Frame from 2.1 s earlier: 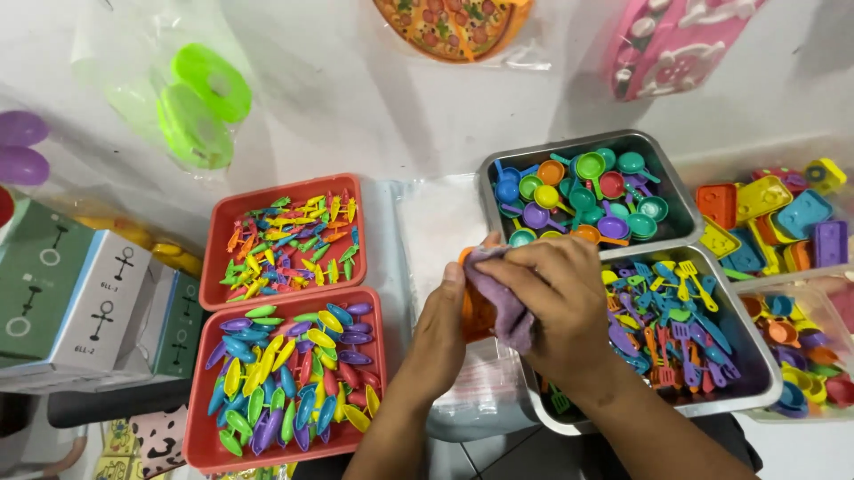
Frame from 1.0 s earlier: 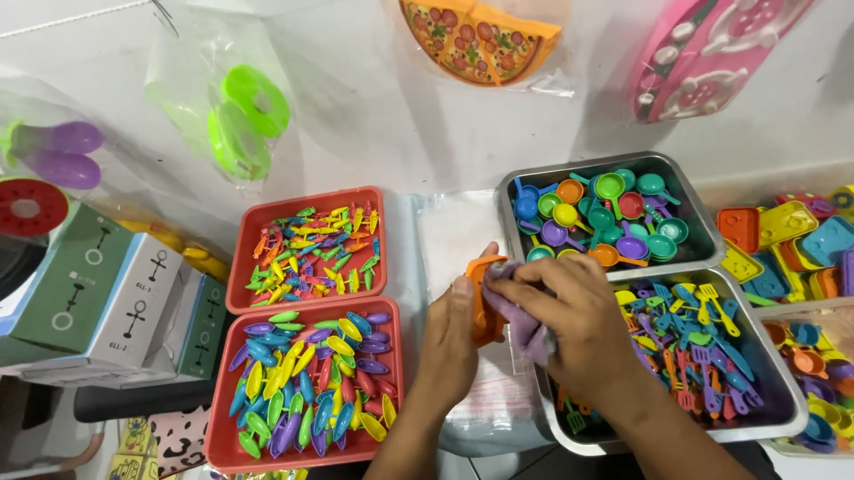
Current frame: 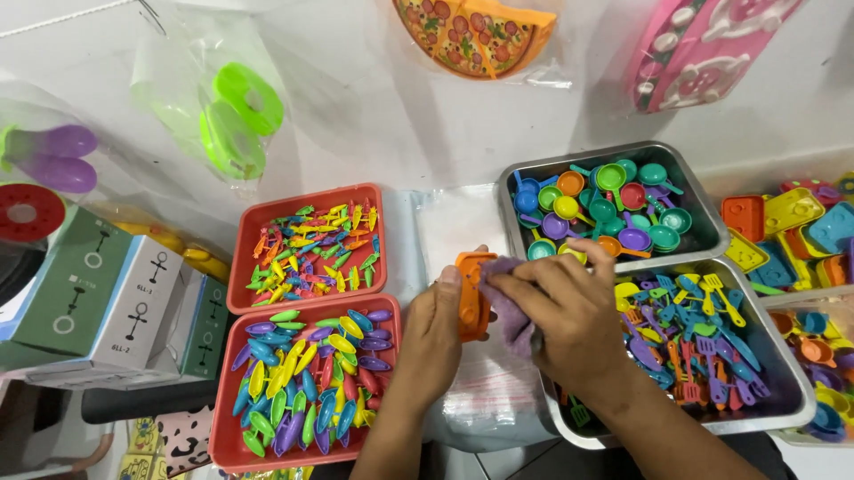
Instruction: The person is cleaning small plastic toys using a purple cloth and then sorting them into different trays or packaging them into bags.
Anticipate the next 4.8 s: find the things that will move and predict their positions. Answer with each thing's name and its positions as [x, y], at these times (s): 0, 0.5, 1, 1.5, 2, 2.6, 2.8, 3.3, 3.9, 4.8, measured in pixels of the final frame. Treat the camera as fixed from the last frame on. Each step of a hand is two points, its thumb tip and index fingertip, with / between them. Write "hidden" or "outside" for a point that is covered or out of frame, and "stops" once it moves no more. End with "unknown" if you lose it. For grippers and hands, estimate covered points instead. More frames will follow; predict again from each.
purple cloth: [508, 307] [506, 322] [508, 332] [514, 323] [515, 328] [502, 339] [497, 339] [518, 330] [517, 320] [502, 357]
orange toy stove: [474, 296] [466, 291] [470, 289] [476, 292] [457, 282] [474, 281] [471, 280] [470, 277] [490, 280] [478, 270]
left hand: [453, 275]/[490, 261] [436, 268]/[486, 260] [436, 274]/[469, 309] [443, 273]/[486, 279] [424, 257]/[445, 274] [435, 266]/[490, 272] [434, 274]/[484, 258] [447, 312]/[475, 239] [460, 269]/[499, 234] [441, 266]/[485, 225]
right hand: [496, 299]/[492, 280] [500, 318]/[480, 302] [502, 330]/[484, 309] [501, 318]/[490, 298] [499, 318]/[490, 300] [496, 330]/[481, 309] [507, 354]/[478, 308] [501, 322]/[494, 314] [497, 309]/[500, 294] [482, 362]/[467, 325]

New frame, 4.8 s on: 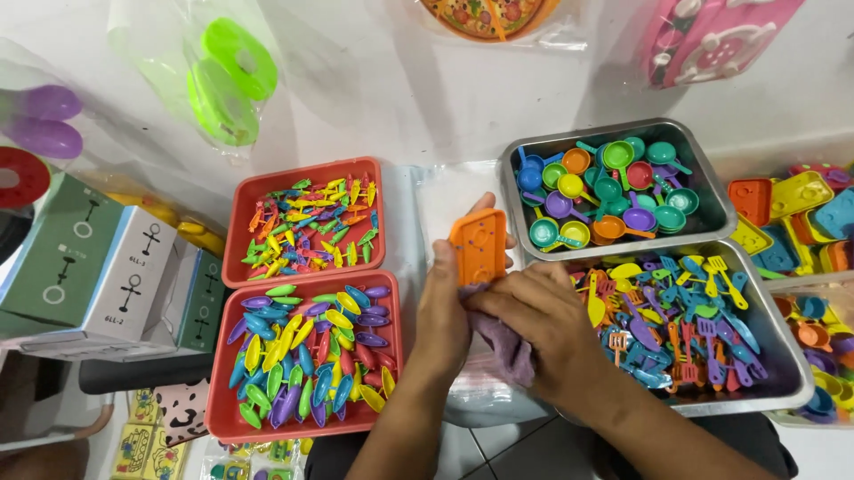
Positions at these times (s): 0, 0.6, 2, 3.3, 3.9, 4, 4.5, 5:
purple cloth: [502, 339] [500, 316] [513, 310] [474, 336] [497, 298] [484, 295] [489, 288] [480, 290]
orange toy stove: [479, 249] [462, 254] [491, 246] [460, 227] [462, 240] [446, 247] stops
left hand: [441, 244]/[488, 203] [422, 251]/[466, 197] [457, 242]/[504, 219] [387, 241]/[445, 183] [453, 257]/[465, 196] [418, 245]/[451, 193] [450, 251]/[510, 260] [428, 240]/[449, 190]
right hand: [481, 344]/[467, 306] [476, 312]/[468, 291] [482, 301]/[478, 289] [455, 344]/[437, 282] [481, 333]/[478, 253] [470, 330]/[462, 258] [477, 319]/[471, 244] [476, 323]/[452, 265]

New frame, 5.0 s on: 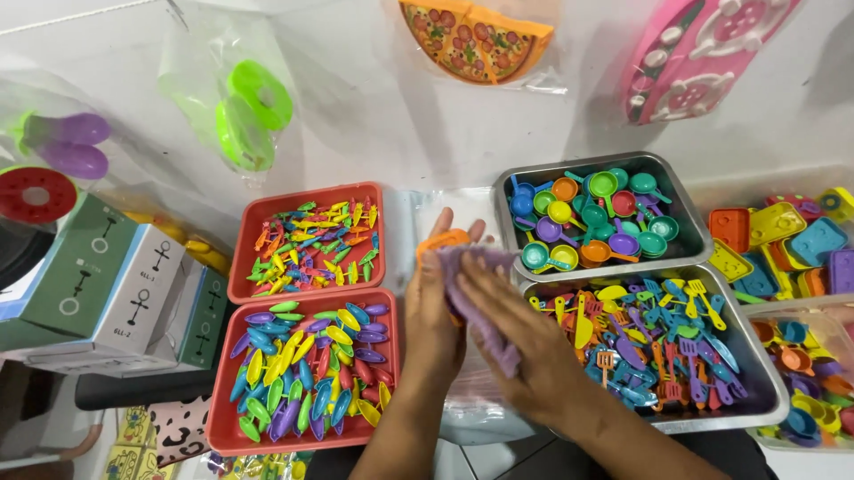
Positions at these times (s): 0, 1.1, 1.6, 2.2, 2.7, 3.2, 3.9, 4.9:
purple cloth: [478, 301] [460, 325] [491, 298] [642, 256] [581, 315] [471, 285] [430, 252] [462, 262]
orange toy stove: [443, 260] [424, 261] [445, 268] [465, 275] [442, 289] stops
left hand: [430, 254]/[449, 211] [389, 262]/[430, 227] [442, 269]/[481, 238] [502, 277]/[494, 248] [554, 326]/[559, 278] [455, 284]/[454, 276] [417, 235]/[421, 215] [457, 264]/[484, 266]
right hand: [473, 332]/[452, 278] [457, 364]/[431, 303] [485, 324]/[461, 262] [653, 247]/[635, 235] [583, 321]/[577, 289] [650, 292]/[644, 281] [794, 385]/[804, 380] [554, 260]/[531, 238]

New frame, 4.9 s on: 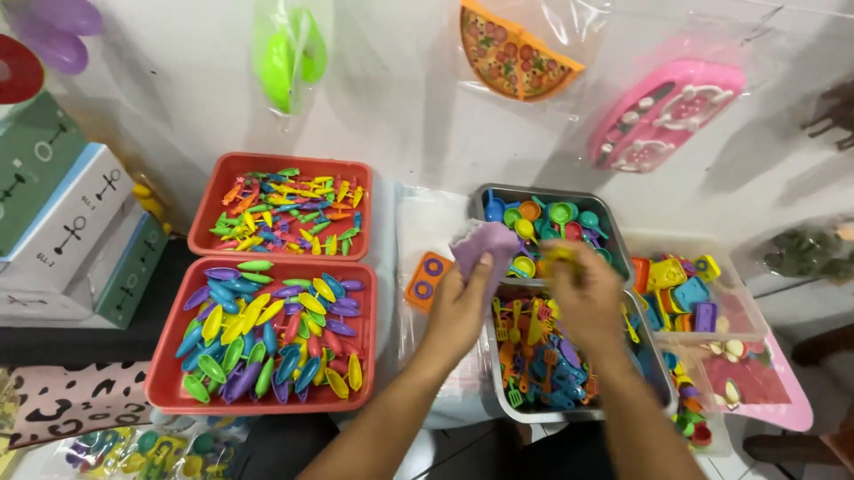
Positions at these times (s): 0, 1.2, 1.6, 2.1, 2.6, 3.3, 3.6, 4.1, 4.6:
purple cloth: [486, 253] [479, 258] [510, 255] [535, 260] [472, 242] [509, 250] [521, 271] [490, 286] [494, 288]
yellow toy cup: [559, 260] [544, 251] [531, 256] [542, 260] [552, 264] [542, 254] [535, 241] [510, 294] [515, 290]
left hand: [485, 253]/[500, 262] [479, 258]/[486, 250] [500, 270]/[507, 241] [524, 287]/[539, 246] [467, 248]/[480, 229] [502, 269]/[522, 268] [482, 253]/[509, 255] [489, 268]/[509, 288] [471, 287]/[490, 287]
right hand: [556, 268]/[543, 246] [532, 269]/[554, 237] [520, 275]/[540, 242] [539, 282]/[545, 246] [541, 285]/[570, 235] [530, 265]/[544, 233] [529, 263]/[540, 237] [498, 306]/[507, 274] [495, 324]/[522, 252]

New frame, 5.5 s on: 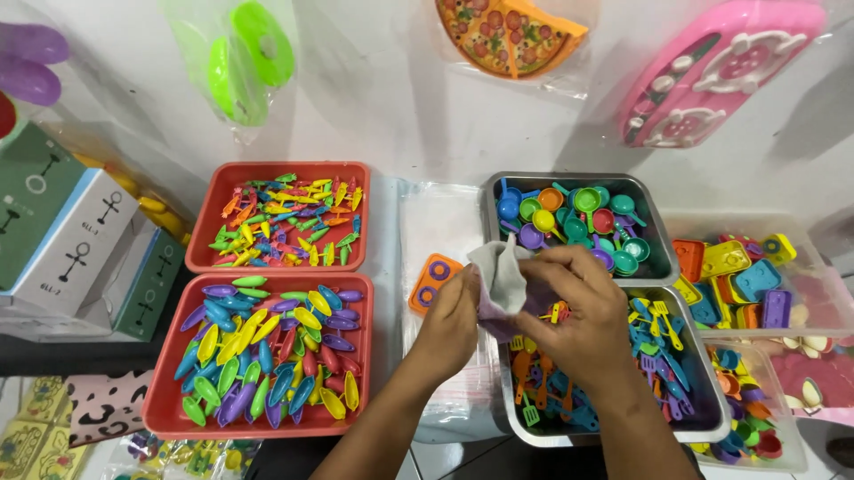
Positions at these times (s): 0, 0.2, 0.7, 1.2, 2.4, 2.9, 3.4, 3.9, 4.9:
purple cloth: [499, 283] [500, 277] [492, 272] [489, 275] [482, 264] [483, 276] [483, 278] [490, 263] [430, 241]
yellow toy cup: [518, 276] [520, 270] hidden hidden [518, 274] [519, 272] [511, 275] [519, 275] [526, 238]
left hand: [471, 267]/[503, 299] [468, 259]/[508, 279] [486, 285]/[484, 307] [478, 295]/[462, 312] [489, 287]/[481, 288] [495, 291]/[491, 290] [489, 294]/[476, 300] [498, 294]/[491, 275] [418, 245]/[431, 245]
right hand: [499, 304]/[516, 272] [511, 290]/[522, 252] [510, 293]/[511, 269] [509, 286]/[511, 274] [513, 297]/[514, 262] [512, 297]/[516, 264] [500, 299]/[504, 256] [513, 290]/[515, 265] [547, 242]/[542, 223]

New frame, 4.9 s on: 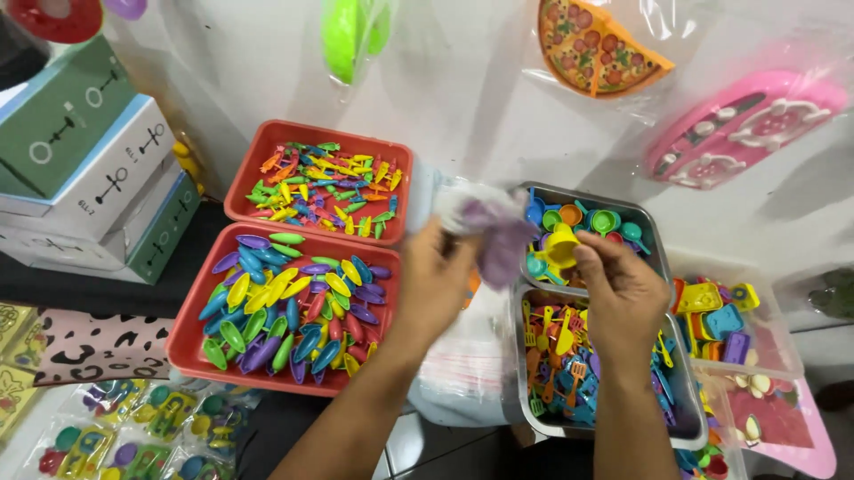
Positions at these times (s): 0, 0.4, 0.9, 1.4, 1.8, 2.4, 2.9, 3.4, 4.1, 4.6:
purple cloth: [488, 232] [386, 206] [396, 213] [407, 224] [433, 234] [457, 249] [504, 277] [522, 266] [515, 272] [530, 295]
orange toy stove: [471, 285] [471, 285] [454, 273] [471, 256] stops
yellow toy cup: [560, 248] [468, 230] [477, 223] stops
purple toy pan: hidden hidden hidden hidden hidden [593, 228] [539, 270] [551, 274] [541, 282] hidden
left hand: [476, 234]/[488, 237] [382, 186]/[380, 179] [390, 193]/[384, 182] [388, 204]/[389, 193] [433, 217]/[429, 201] [463, 242]/[457, 228] [525, 299]/[524, 269] [528, 258]/[522, 247] [513, 279]/[511, 280] [512, 295]/[509, 299]
right hand: [586, 253]/[583, 236] [479, 223]/[480, 221] [453, 306]/[478, 261] [564, 233]/[567, 229] [574, 245]/[565, 219] [606, 213]/[599, 200] [535, 275]/[539, 249] [567, 288]/[569, 273] [546, 297]/[546, 277] [551, 326]/[547, 317]

